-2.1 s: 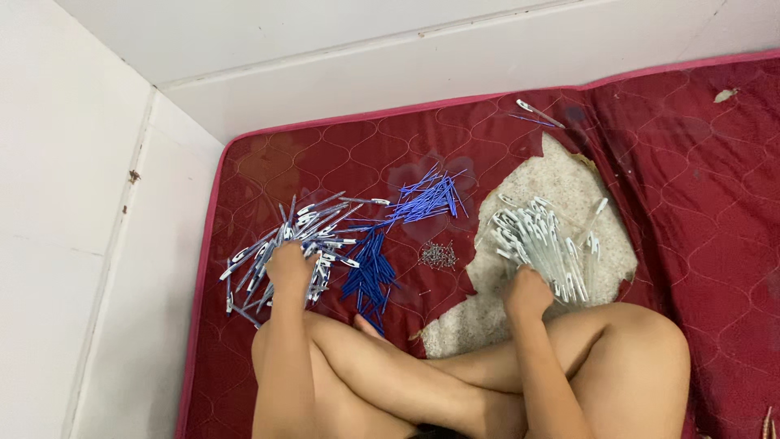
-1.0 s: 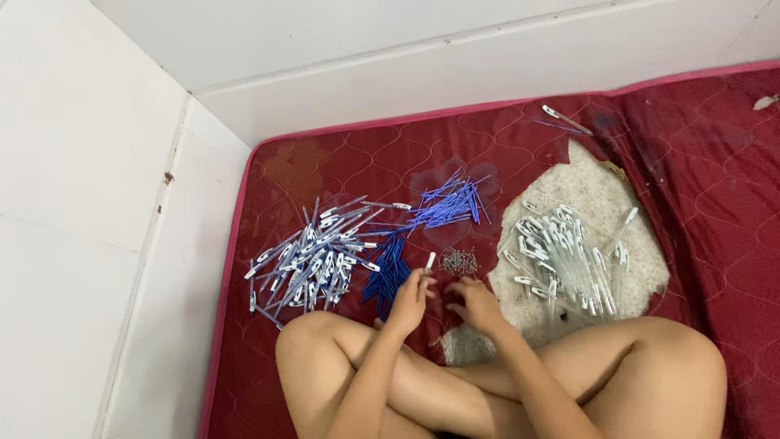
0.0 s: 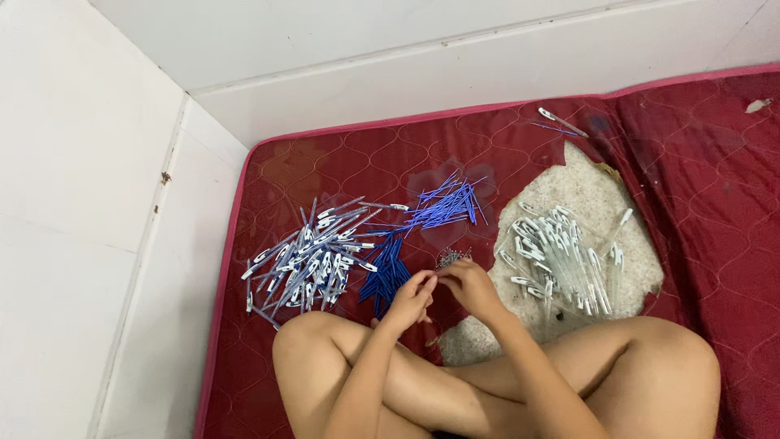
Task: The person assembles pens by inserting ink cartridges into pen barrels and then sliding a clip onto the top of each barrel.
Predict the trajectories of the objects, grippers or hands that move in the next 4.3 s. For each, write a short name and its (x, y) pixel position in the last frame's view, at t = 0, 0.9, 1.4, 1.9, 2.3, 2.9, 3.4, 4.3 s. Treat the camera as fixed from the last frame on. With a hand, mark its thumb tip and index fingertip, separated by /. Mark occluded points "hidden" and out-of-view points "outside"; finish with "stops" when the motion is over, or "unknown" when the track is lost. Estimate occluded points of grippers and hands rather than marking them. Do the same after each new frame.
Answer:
clear pen barrel with white clip: (427, 293) (394, 278) (412, 279) (409, 276) (430, 300) (440, 306) stops
thin blue ink cartridge: hidden hidden (482, 213) (493, 210) (492, 251) (482, 269) stops
dark blue pen plunger: hidden (425, 269) (447, 270) (474, 272) (499, 274) (488, 291) stops
left hand: (434, 278)/(439, 275) (403, 262)/(406, 259) (420, 269)/(423, 268) (417, 267)/(419, 265) (443, 294)/(449, 291) (451, 299)/(456, 294) stops
right hand: (440, 281)/(436, 278) (427, 274)/(424, 268) (481, 225)/(491, 222) (480, 218)/(494, 226) (473, 273)/(470, 277) (464, 286)/(464, 290) (467, 282)/(471, 297) (465, 284)/(465, 288)

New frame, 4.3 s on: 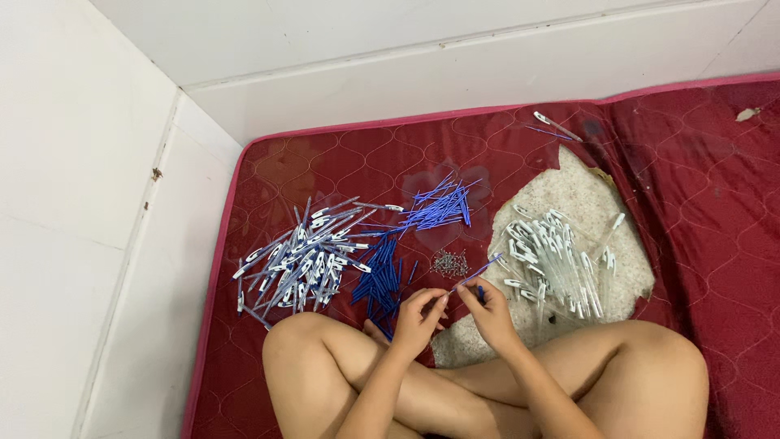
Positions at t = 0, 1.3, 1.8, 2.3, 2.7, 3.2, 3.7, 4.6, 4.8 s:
clear pen barrel with white clip: (433, 306) (435, 312) (434, 311) (433, 307) (432, 307) (444, 308) (441, 304) (381, 262) (320, 248)
thin blue ink cartridge: (475, 274) (474, 290) (473, 290) (471, 288) (470, 288) hidden hidden hidden hidden
dark blue pen plunger: (480, 294) (520, 259) (509, 266) (508, 266) (506, 266) (460, 291) hidden hidden hidden
left hand: (445, 297)/(448, 292) (452, 302)/(456, 312) (449, 300)/(455, 308) (448, 297)/(452, 305) (448, 298)/(452, 304) (454, 308)/(452, 283) (456, 308)/(452, 296) (391, 266)/(385, 263) (333, 251)/(326, 246)
right hand: (459, 286)/(458, 290) (520, 262)/(507, 256) (519, 259)/(509, 255) (519, 259)/(509, 256) (511, 261)/(506, 258) (454, 295)/(458, 280) (461, 289)/(455, 298) (519, 282)/(534, 284) (530, 295)/(547, 297)

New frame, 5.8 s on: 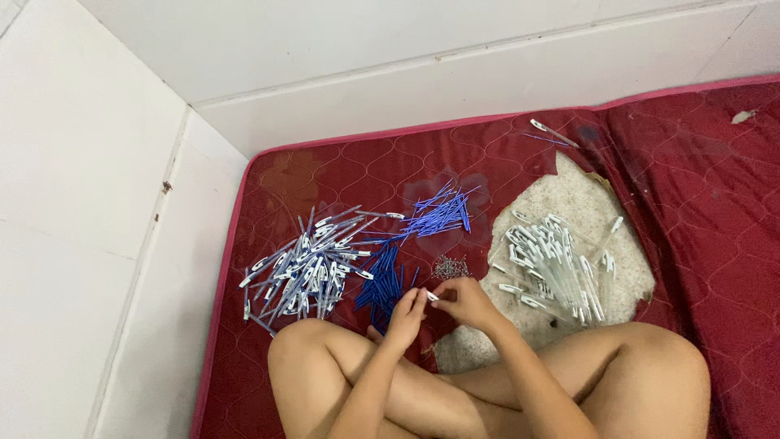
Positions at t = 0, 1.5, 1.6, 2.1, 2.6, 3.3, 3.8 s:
clear pen barrel with white clip: (430, 296) (428, 299) (426, 298) (414, 311) (408, 312) (410, 302) (410, 296)
left hand: (426, 289)/(430, 293) (430, 286)/(440, 283) (427, 284)/(439, 283) (422, 276)/(434, 276) (415, 273)/(421, 276) (422, 274)/(427, 270) (423, 274)/(426, 271)
right hand: (432, 305)/(431, 296) (436, 284)/(433, 279) (435, 280)/(432, 276) (422, 280)/(420, 273) (437, 242)/(433, 229) (429, 239)/(428, 224) (433, 243)/(431, 235)

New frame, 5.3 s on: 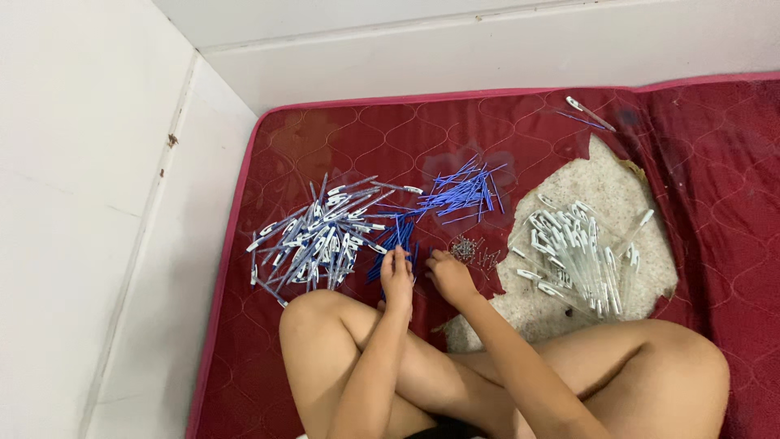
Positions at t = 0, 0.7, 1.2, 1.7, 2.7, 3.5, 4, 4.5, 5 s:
clear pen barrel with white clip: (403, 271) (424, 271) (431, 275) (437, 283) (440, 288) (448, 293) (446, 296) (450, 288) (450, 290)
thin blue ink cartridge: hidden (451, 247) (462, 255) (467, 269) (470, 278) hidden hidden hidden hidden
dark blue pen plunger: hidden (471, 235) (490, 236) (486, 258) (490, 269) (468, 283) hidden hidden hidden
left hand: (397, 244)/(408, 253) (441, 256)/(442, 262) (450, 265)/(449, 272) (458, 276)/(458, 283) (459, 279)/(460, 292) (465, 295)/(470, 273) (465, 302)/(461, 285) (465, 292)/(464, 283) (460, 295)/(460, 280)
right hand: (428, 275)/(427, 267) (475, 230)/(468, 227) (482, 238)/(477, 232) (497, 245)/(482, 248) (502, 260)/(495, 269) (472, 275)/(468, 269) (464, 282)/(469, 300) (473, 281)/(466, 284) (471, 278)/(474, 297)

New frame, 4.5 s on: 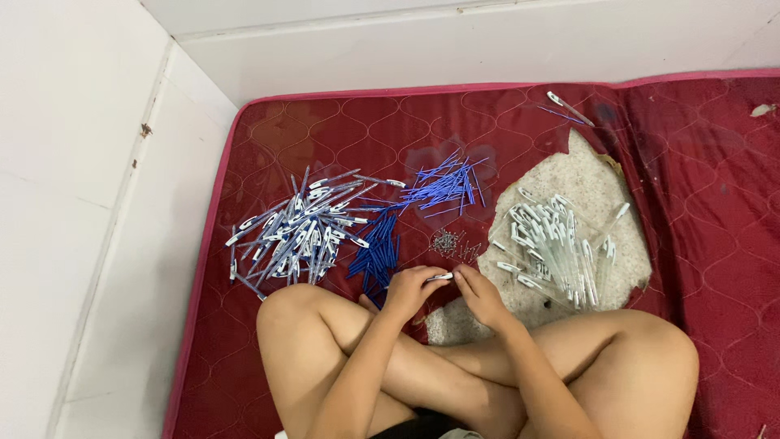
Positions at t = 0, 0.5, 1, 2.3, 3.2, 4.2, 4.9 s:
clear pen barrel with white clip: (433, 279) (434, 281) (368, 241) hidden hidden hidden hidden
clear pen barrel with white clip: hidden hidden hidden (428, 275) (416, 285) (409, 277) (414, 266)
left hand: (448, 283)/(447, 274) (443, 286)/(443, 271) (378, 246)/(373, 242) (441, 269)/(444, 261) (431, 254)/(441, 257) (424, 246)/(430, 247) (426, 248)/(433, 248)
right hand: (455, 272)/(449, 275) (454, 269)/(457, 288) (509, 276)/(515, 261) (460, 266)/(460, 257) (429, 250)/(425, 246) (449, 204)/(451, 198) (455, 219)/(456, 214)

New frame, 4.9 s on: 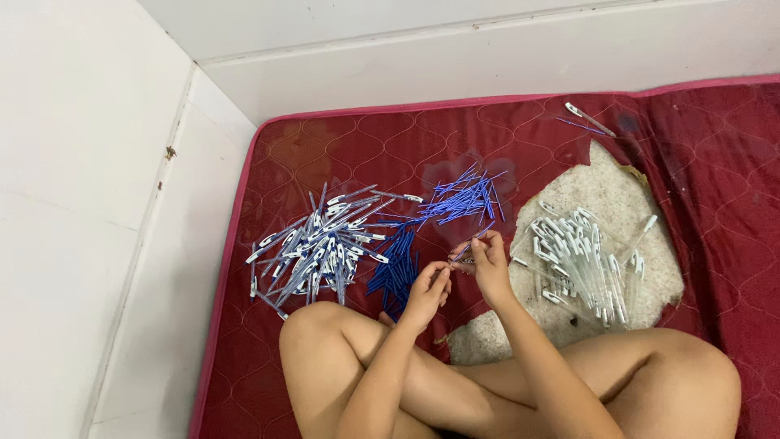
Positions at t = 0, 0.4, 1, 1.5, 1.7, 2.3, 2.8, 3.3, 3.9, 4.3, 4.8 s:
clear pen barrel with white clip: (435, 287) (437, 283) (391, 277) (416, 275) (434, 284) (444, 294) (445, 294) (452, 304) stops
thin blue ink cartridge: (473, 240) (465, 243) (387, 244) (431, 251) (459, 267) (474, 282) (473, 283) hidden hidden hidden hidden
dark blue pen plunger: hidden hidden hidden (455, 250) (472, 263) (493, 271) (493, 271) (483, 288) (474, 293) hidden hidden
left hand: (447, 268)/(454, 268) (448, 268)/(454, 268) (388, 256)/(395, 255) (427, 256)/(432, 266) (451, 270)/(454, 276) (464, 286)/(464, 292) (465, 289)/(464, 294) (468, 305)/(463, 291) (464, 303)/(468, 290) (464, 309)/(463, 296) (464, 313)/(463, 301)
right hand: (476, 238)/(477, 232) (461, 246)/(462, 239) (422, 276)/(412, 256) (459, 256)/(457, 250) (477, 267)/(472, 260) (497, 265)/(494, 273) (494, 267)/(492, 270) (475, 290)/(476, 282) (476, 289)/(468, 284) (471, 294)/(471, 309) (469, 290)/(478, 321)

